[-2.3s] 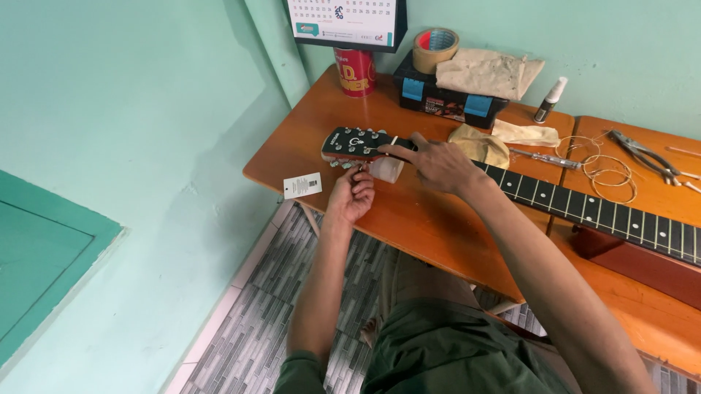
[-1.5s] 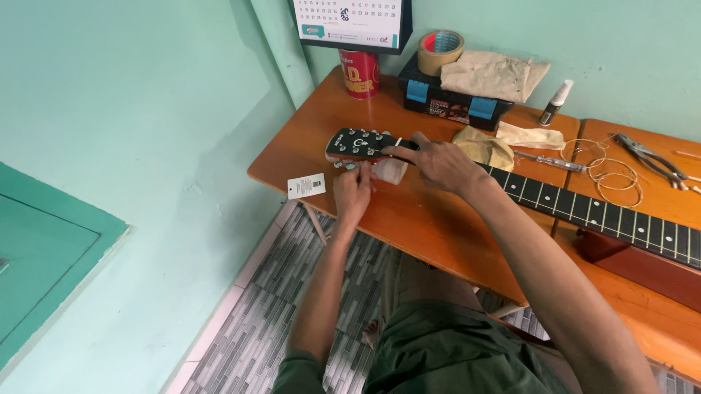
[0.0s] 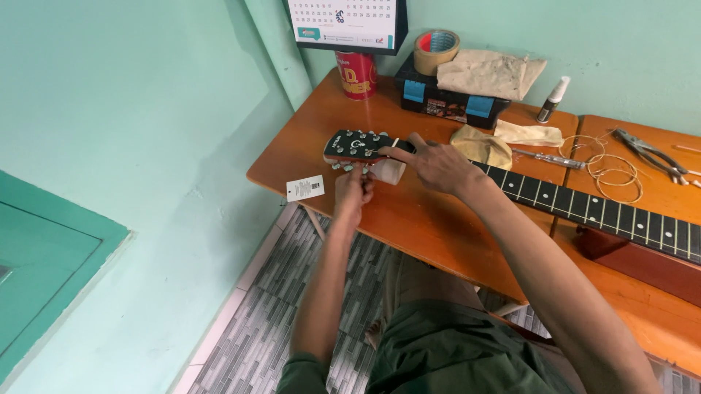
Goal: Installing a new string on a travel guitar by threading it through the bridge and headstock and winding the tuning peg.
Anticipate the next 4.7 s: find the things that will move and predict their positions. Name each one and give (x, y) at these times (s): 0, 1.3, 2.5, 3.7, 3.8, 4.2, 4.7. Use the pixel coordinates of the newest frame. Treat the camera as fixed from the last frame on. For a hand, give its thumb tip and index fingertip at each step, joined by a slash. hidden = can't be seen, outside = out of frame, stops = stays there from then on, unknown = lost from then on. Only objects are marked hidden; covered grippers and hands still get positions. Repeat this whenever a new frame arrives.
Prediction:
left hand: (358, 163)/(375, 175) (362, 167)/(364, 171) (368, 168)/(376, 177) (369, 165)/(364, 184) (370, 165)/(364, 185) (363, 163)/(374, 186) (359, 166)/(372, 176)
right hand: (421, 168)/(384, 150) (424, 165)/(383, 148) (423, 163)/(384, 154) (415, 168)/(422, 160) (415, 169)/(420, 156) (414, 163)/(385, 149) (421, 164)/(384, 153)

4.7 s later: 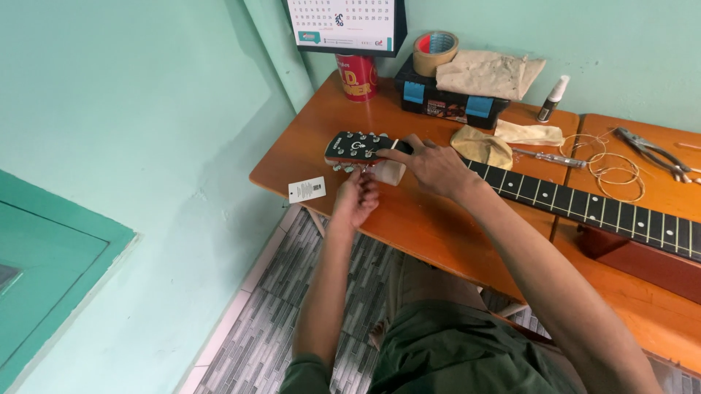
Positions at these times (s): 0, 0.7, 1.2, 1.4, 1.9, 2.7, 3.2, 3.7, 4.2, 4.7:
left hand: (359, 167)/(372, 177) (362, 166)/(374, 189) (361, 167)/(365, 175) (361, 166)/(367, 175) (360, 164)/(376, 181) (368, 167)/(366, 181) (360, 164)/(376, 177) (358, 170)/(372, 174) (406, 180)/(406, 205) (541, 220)/(545, 188)
right hand: (420, 164)/(383, 153) (421, 165)/(384, 153) (421, 165)/(383, 151) (421, 165)/(383, 153) (418, 165)/(383, 152) (415, 172)/(422, 159) (428, 177)/(426, 150) (496, 200)/(507, 170) (605, 259)/(645, 206) outside

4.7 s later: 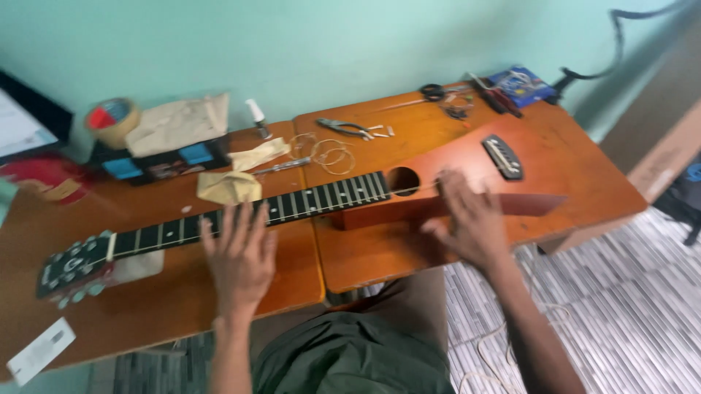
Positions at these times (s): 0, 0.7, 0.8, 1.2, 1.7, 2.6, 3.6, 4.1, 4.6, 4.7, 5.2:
coiled bronze guitar string: (330, 152) (330, 152) (330, 152) (330, 152) (339, 158) (310, 135) (297, 118) (300, 123) (308, 125) (309, 126) (334, 156)
coiled bronze guitar string: (337, 162) (337, 162) (337, 162) (337, 162) (337, 162) (337, 162) (334, 158) (319, 123) (324, 124) (322, 123) (331, 124)
left hand: (277, 232)/(265, 204) (260, 221)/(249, 194) (252, 218)/(245, 193) (247, 216)/(246, 199) (253, 175)/(253, 169) (303, 128)/(312, 137) (289, 116)/(299, 113) (303, 127)/(310, 121) (306, 131)/(318, 119) (306, 133)/(318, 120) (331, 149)/(336, 151)
right hand: (423, 225)/(442, 175) (361, 234)/(363, 182) (364, 216)/(360, 177) (346, 152)/(352, 139) (359, 151)/(365, 151) (351, 143)/(354, 140) (344, 156)/(359, 160) (326, 124)/(324, 116) (328, 120)/(326, 114) (328, 120)/(326, 115) (342, 118)/(339, 113)

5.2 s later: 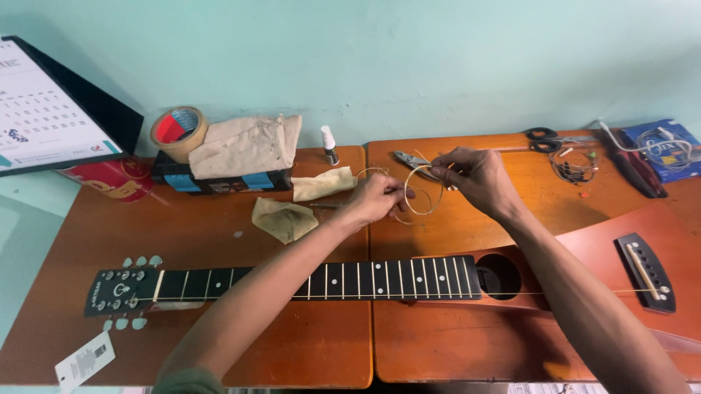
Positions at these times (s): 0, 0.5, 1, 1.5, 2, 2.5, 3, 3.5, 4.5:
coiled bronze guitar string: (423, 189) (421, 184) (412, 193) (411, 180) (416, 187) (418, 179) (409, 186) (409, 195) (411, 169)
left hand: (407, 195)/(412, 198) (392, 156)/(401, 149) (396, 188)/(399, 169) (379, 152)/(395, 165) (398, 186)/(398, 179) (399, 181)/(409, 177) (399, 180)/(404, 163) (390, 172)/(399, 182) (397, 173)/(396, 154)
right hand: (434, 173)/(431, 166) (431, 172)/(432, 166) (420, 180)/(416, 177) (423, 172)/(424, 163) (423, 175)/(423, 168) (426, 170)/(427, 160) (419, 181)/(417, 166) (415, 184)/(407, 175) (423, 168)/(426, 153)

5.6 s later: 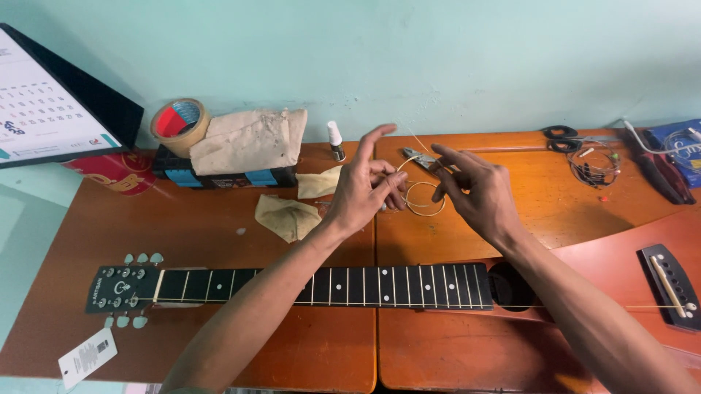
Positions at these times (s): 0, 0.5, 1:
left hand: (404, 173)/(396, 133) (399, 172)/(407, 163) (401, 178)/(410, 160)
right hand: (441, 171)/(429, 150) (436, 192)/(421, 194) (438, 188)/(417, 158)

